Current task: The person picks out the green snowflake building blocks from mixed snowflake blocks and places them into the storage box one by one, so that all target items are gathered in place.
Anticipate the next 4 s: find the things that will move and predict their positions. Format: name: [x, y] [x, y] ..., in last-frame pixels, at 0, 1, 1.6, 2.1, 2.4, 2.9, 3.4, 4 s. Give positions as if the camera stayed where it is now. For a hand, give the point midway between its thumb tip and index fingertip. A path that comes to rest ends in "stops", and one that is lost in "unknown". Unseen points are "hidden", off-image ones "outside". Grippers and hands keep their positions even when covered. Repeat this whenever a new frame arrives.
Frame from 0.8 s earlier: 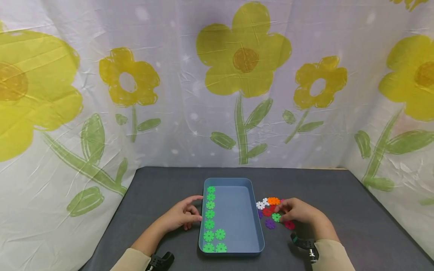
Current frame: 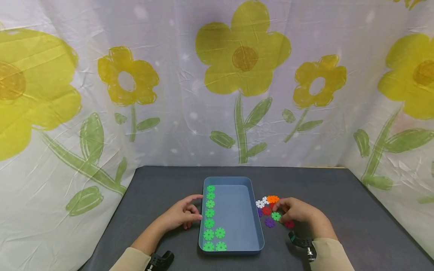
green snowflake block: [276, 216] [280, 205] [273, 195] [253, 195] [241, 198] [225, 206] [218, 214] [220, 219]
right hand: [270, 216] [275, 207] [268, 196] [248, 196] [235, 197] [221, 206] [214, 214] [215, 219]

